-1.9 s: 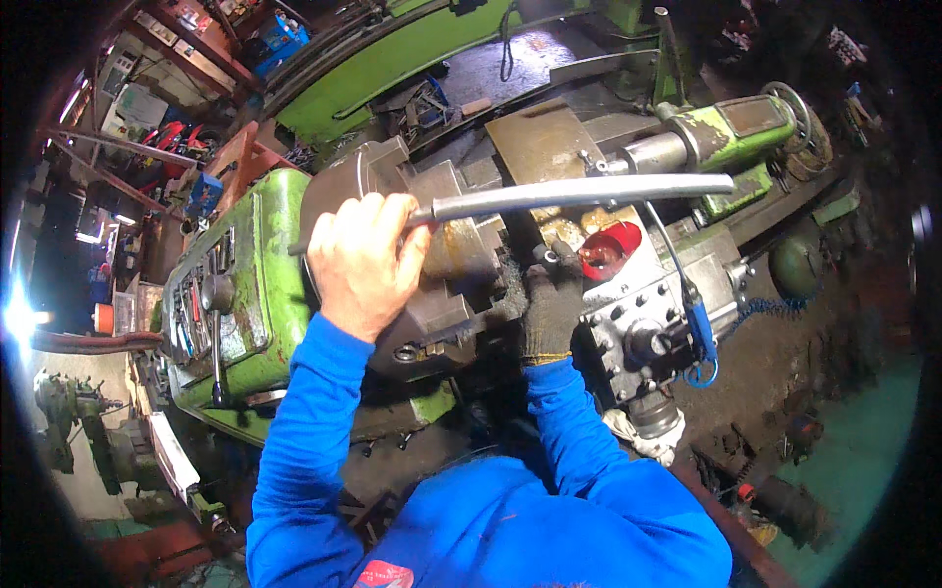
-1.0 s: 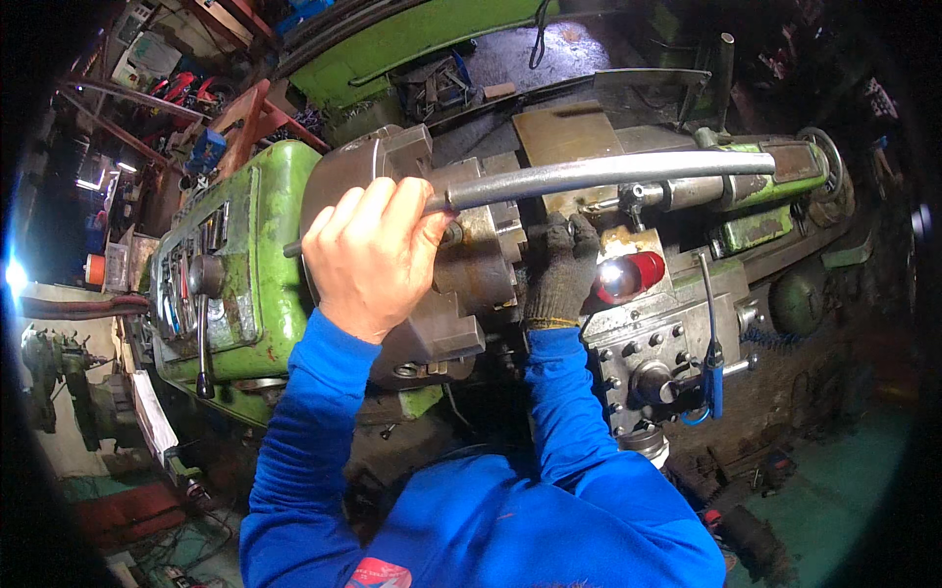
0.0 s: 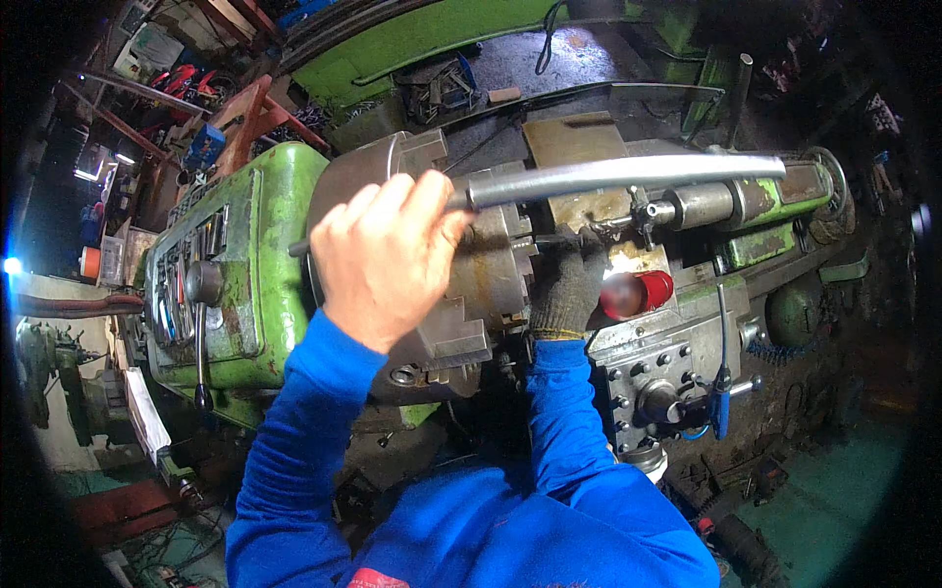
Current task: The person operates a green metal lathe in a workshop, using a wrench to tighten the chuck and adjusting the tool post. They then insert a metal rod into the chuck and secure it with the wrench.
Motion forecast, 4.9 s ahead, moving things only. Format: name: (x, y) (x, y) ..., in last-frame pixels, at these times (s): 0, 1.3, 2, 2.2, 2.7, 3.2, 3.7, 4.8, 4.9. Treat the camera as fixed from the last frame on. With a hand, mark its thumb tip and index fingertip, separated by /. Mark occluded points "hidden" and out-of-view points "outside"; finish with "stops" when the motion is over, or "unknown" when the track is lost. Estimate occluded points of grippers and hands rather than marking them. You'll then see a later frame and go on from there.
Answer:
chuck wrench with long pipe handle: (533, 182) (530, 194) (515, 154) (512, 149) (509, 150) (513, 148) (541, 166) (470, 102) (518, 120)
short metal rod: (551, 238) (543, 246) (535, 237) (528, 237) (530, 236) (529, 237) (532, 239) (530, 265) (530, 265)
left hand: (457, 213)/(430, 197) (473, 237)/(441, 233) (451, 196)/(427, 184) (447, 190)/(424, 179) (456, 195)/(425, 190) (445, 192)/(422, 181) (458, 180)/(429, 188) (461, 280)/(460, 194) (447, 239)/(428, 146)
right hand: (552, 250)/(572, 226) (544, 264)/(566, 232) (564, 231)/(572, 218) (548, 239)/(555, 222) (540, 257)/(546, 235) (540, 259)/(542, 233) (536, 264)/(546, 236) (551, 298)/(554, 281) (557, 295)/(559, 276)

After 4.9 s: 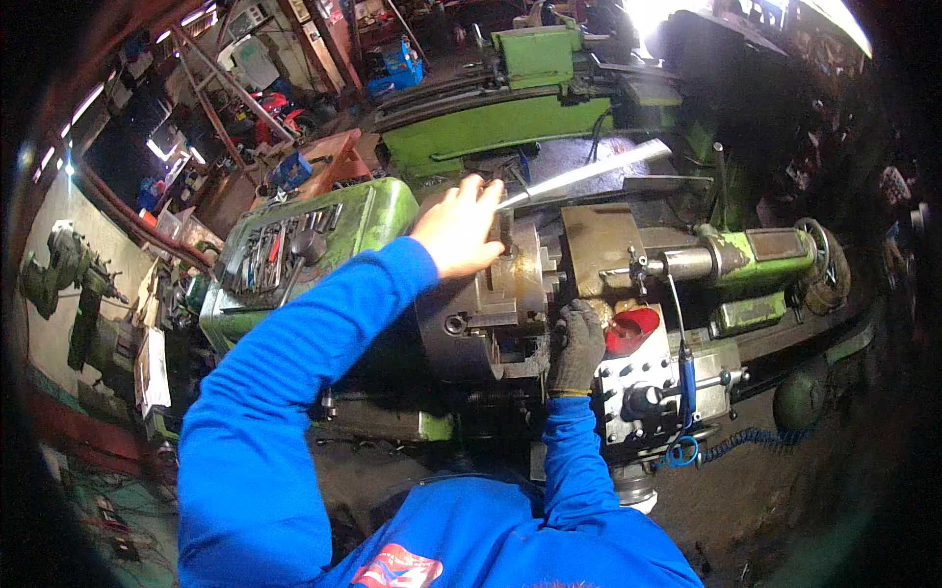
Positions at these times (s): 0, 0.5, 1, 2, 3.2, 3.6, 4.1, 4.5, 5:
chuck wrench with long pipe handle: (552, 184) (555, 202) (578, 213) (563, 241) (541, 164) (553, 170) (541, 175) (505, 174) (509, 170)
left hand: (501, 249)/(499, 192) (522, 217)/(502, 212) (536, 215)/(535, 201) (540, 222)/(539, 206) (521, 207)/(493, 189) (531, 200)/(516, 185) (495, 205)/(489, 199) (476, 207)/(449, 211) (463, 195)/(441, 201)
right hand: (569, 317)/(572, 305) (579, 206)/(615, 190) (665, 276)/(706, 277) (617, 361)/(655, 376) (640, 212)/(629, 152) (682, 289)/(674, 201) (645, 193)/(647, 144) (603, 145)/(614, 124) (600, 146)/(617, 130)

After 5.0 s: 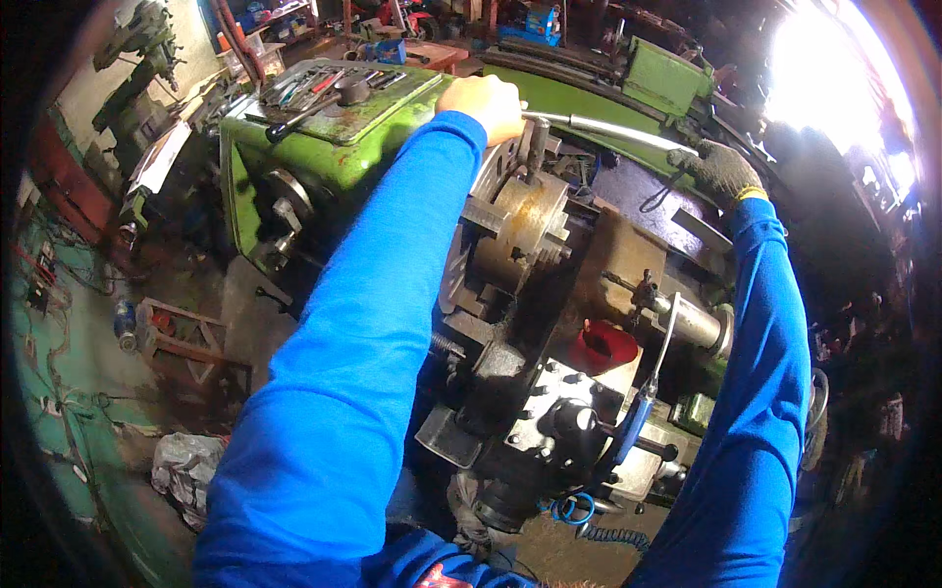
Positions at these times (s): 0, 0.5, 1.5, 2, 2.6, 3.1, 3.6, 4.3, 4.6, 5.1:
chuck wrench with long pipe handle: (577, 122) (589, 132) (602, 145) (590, 141) (624, 85) (244, 247) (287, 310) hidden hidden hidden
left hand: (520, 115)/(498, 112) (520, 123)/(505, 116) (534, 122)/(515, 123) (530, 114)/(512, 114) (564, 106)/(560, 100) (269, 296)/(271, 282) (321, 328)/(315, 322) (308, 120)/(294, 130) (328, 118)/(299, 124) (326, 133)/(309, 136)
right hand: (675, 155)/(699, 159) (690, 180)/(719, 186) (714, 209)/(732, 206) (687, 200)/(728, 213) (692, 378)/(709, 384) (704, 399)/(713, 401) (708, 406)/(712, 416) (663, 386)/(667, 394) (650, 380)/(652, 387) (658, 385)/(665, 396)

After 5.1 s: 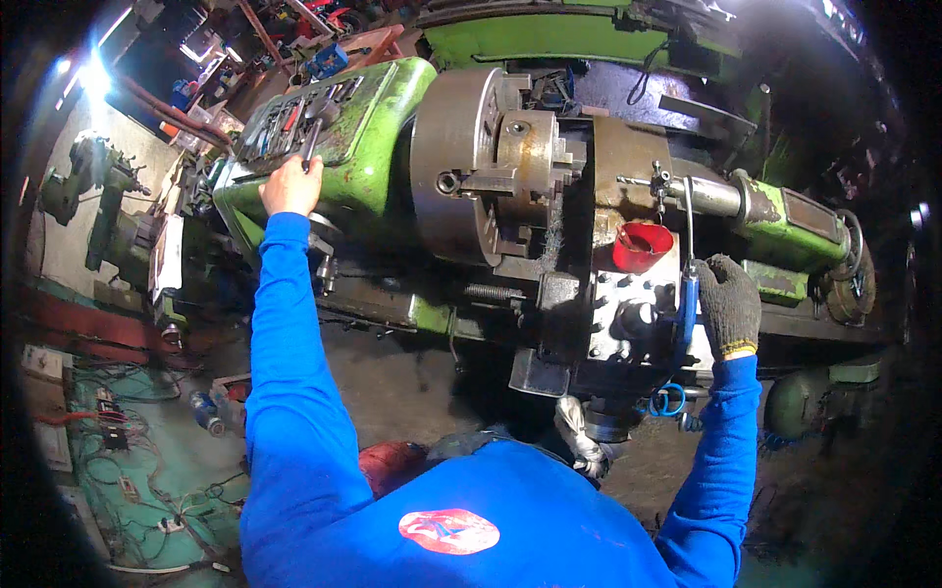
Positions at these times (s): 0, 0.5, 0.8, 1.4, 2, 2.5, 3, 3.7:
round steel lathe chuck: (483, 165) (484, 156) (487, 140) (485, 157) (494, 165) (495, 165) (486, 165) (486, 165)
gear lever with black knob: (313, 140) (295, 146) (295, 146) (295, 146) (295, 146) (295, 146) (308, 136) (332, 130)
left hand: (317, 160)/(301, 169) (480, 175)/(471, 130) (549, 219)/(522, 162) (533, 304)/(521, 255) (522, 109)/(488, 58) (520, 150)/(477, 103) (308, 157)/(286, 158) (429, 289)/(423, 294)
right hand: (699, 265)/(709, 273) (713, 255)/(727, 266) stops

